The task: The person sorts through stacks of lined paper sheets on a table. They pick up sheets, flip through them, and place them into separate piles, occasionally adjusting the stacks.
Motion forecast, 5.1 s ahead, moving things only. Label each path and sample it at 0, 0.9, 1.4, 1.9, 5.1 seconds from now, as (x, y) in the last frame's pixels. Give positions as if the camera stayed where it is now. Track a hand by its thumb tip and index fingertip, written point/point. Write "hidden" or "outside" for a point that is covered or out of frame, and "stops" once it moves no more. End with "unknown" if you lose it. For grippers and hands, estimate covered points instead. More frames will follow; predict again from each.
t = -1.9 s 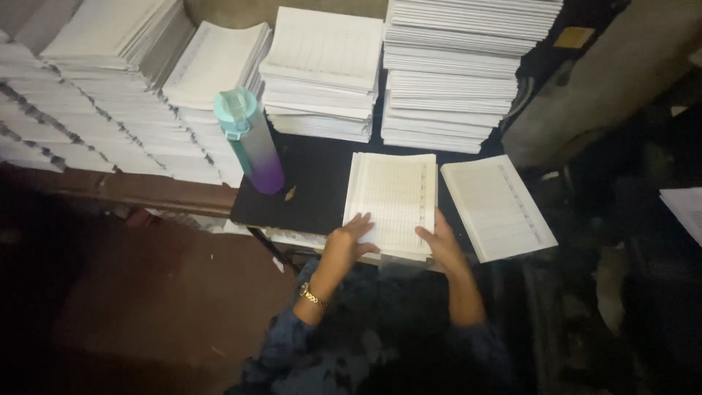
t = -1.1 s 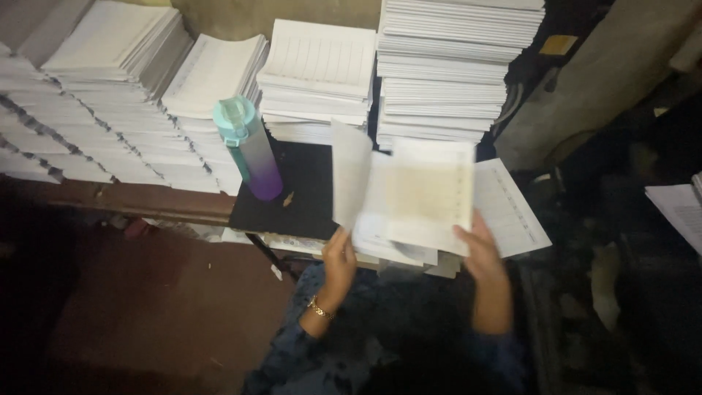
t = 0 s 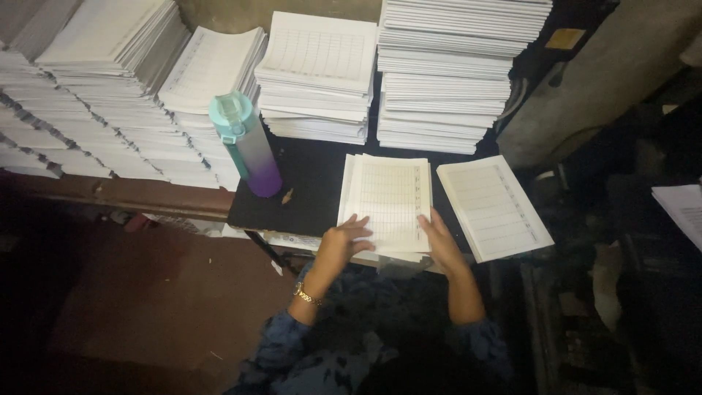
bundle of lined paper sheets: (394, 204) (458, 189) (395, 203) (397, 204) (279, 270)
left hand: (374, 250)/(373, 234) (380, 269)/(380, 224) (374, 254)/(370, 225) (360, 241)/(370, 214) (212, 393)/(201, 380)
right hand: (421, 218)/(429, 206) (479, 226)/(491, 192) (409, 227)/(427, 200) (414, 227)/(431, 202) (320, 276)/(314, 230)

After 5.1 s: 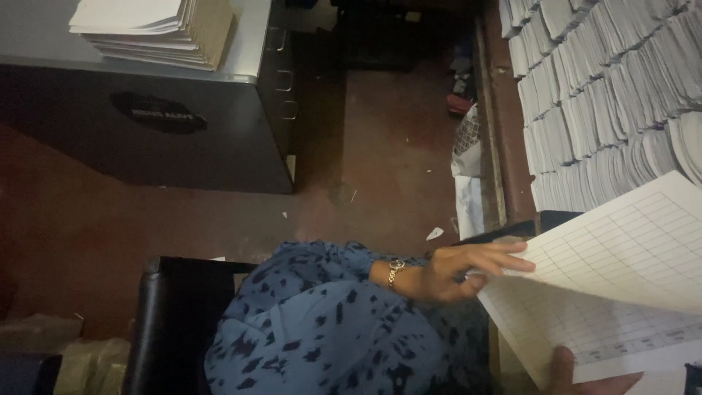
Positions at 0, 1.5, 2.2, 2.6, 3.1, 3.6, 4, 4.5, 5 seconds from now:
bundle of lined paper sheets: (614, 329) outside outside outside outside outside outside outside outside
left hand: (485, 281)/(505, 274) outside (557, 366)/(595, 375) outside/(625, 385) (564, 391)/(575, 393) (561, 346)/(574, 353) outside/(596, 391) (550, 391)/(582, 384) (574, 374)/(593, 381)
right hand: (562, 350)/(639, 348) outside outside outside outside outside outside outside outside

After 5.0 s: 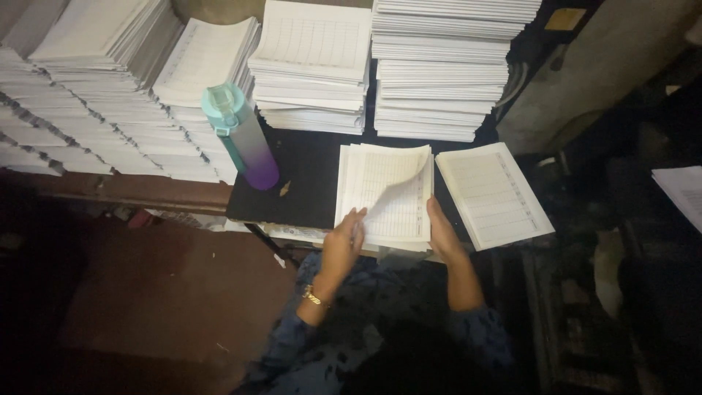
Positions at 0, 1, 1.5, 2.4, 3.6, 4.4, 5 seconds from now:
left hand: (361, 228)/(365, 215) (382, 250)/(362, 203) (372, 234)/(371, 226) (368, 229)/(368, 226) (384, 245)/(357, 194) (373, 239)/(371, 221) (372, 233)/(368, 219)
right hand: (427, 202)/(427, 192) (409, 215)/(426, 187) (425, 199)/(425, 184) (408, 217)/(427, 189) (417, 209)/(433, 184) (435, 201)/(425, 187) (440, 195)/(419, 187)

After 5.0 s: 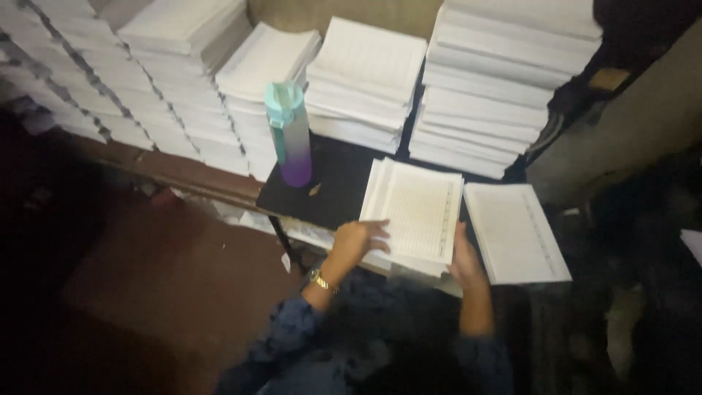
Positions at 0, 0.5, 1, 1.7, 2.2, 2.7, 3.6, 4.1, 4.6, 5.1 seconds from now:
bundle of lined paper sheets: (421, 213) (420, 213) (423, 217) (471, 208) (419, 212) (422, 212) (461, 204) (423, 215) stops
single lined paper sheet: hidden hidden (420, 204) (381, 177) hidden hidden hidden hidden hidden hidden
left hand: (390, 250)/(389, 235) (390, 253)/(388, 237) (389, 243)/(391, 239) (369, 235)/(374, 227) (402, 262)/(385, 206) (396, 249)/(396, 241) (408, 266)/(395, 214) (396, 259)/(397, 241) (395, 244)/(396, 240) (393, 241)/(391, 239)
right hand: (463, 225)/(442, 214) (465, 228)/(444, 213) (459, 230)/(446, 216) (479, 242)/(506, 217) (437, 241)/(455, 215) (460, 226)/(450, 211) (473, 235)/(498, 209) (443, 233)/(453, 212) (472, 227)/(452, 212) (471, 229)/(452, 213)

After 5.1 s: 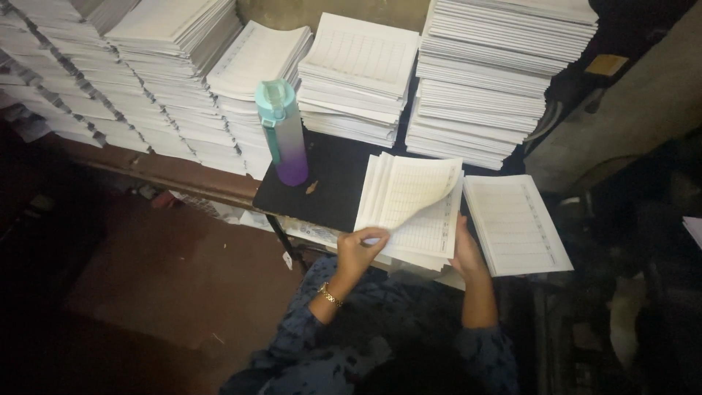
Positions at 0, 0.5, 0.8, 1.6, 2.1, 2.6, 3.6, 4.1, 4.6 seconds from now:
bundle of lined paper sheets: (422, 208) (421, 209) (421, 211) (423, 211) (420, 208) (435, 209) (419, 210) (420, 211) (471, 209)
single lined paper sheet: (419, 195) (417, 186) (403, 190) hidden hidden hidden hidden hidden hidden
left hand: (390, 236)/(388, 234) (389, 236)/(381, 222) (389, 235)/(380, 208) (403, 268)/(385, 210) (394, 251)/(396, 229) (374, 232)/(382, 216) (398, 257)/(395, 226) (396, 249)/(395, 226) (369, 227)/(380, 206)
right hand: (468, 221)/(449, 205) (468, 220)/(448, 206) (443, 230)/(449, 209) (437, 230)/(458, 203) (442, 224)/(455, 205) (451, 233)/(472, 210) (430, 233)/(451, 207) (457, 220)/(449, 206) (487, 236)/(505, 218)

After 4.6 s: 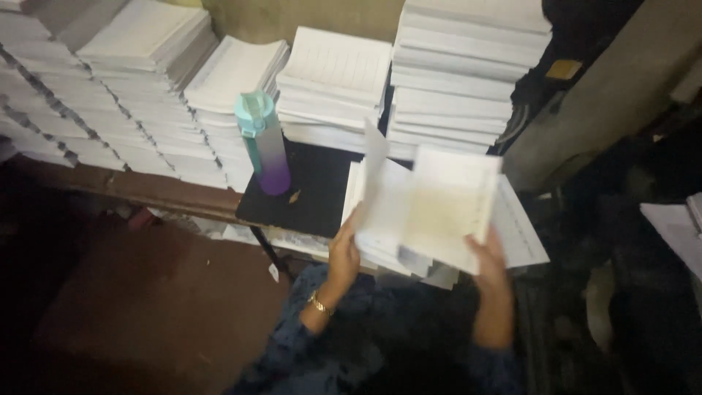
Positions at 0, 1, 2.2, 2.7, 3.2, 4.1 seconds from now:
bundle of lined paper sheets: (451, 208) (406, 213) (406, 212) (409, 211) (411, 211) (443, 206)
left hand: (354, 231)/(363, 210) (377, 242)/(380, 234) (383, 257)/(380, 232) (382, 248)/(380, 231) (378, 251)/(377, 233) (359, 227)/(364, 212)
right hand: (467, 234)/(484, 216) (439, 219)/(432, 207) (417, 231)/(433, 207) (445, 221)/(434, 209) (448, 219)/(432, 206) (456, 231)/(476, 211)

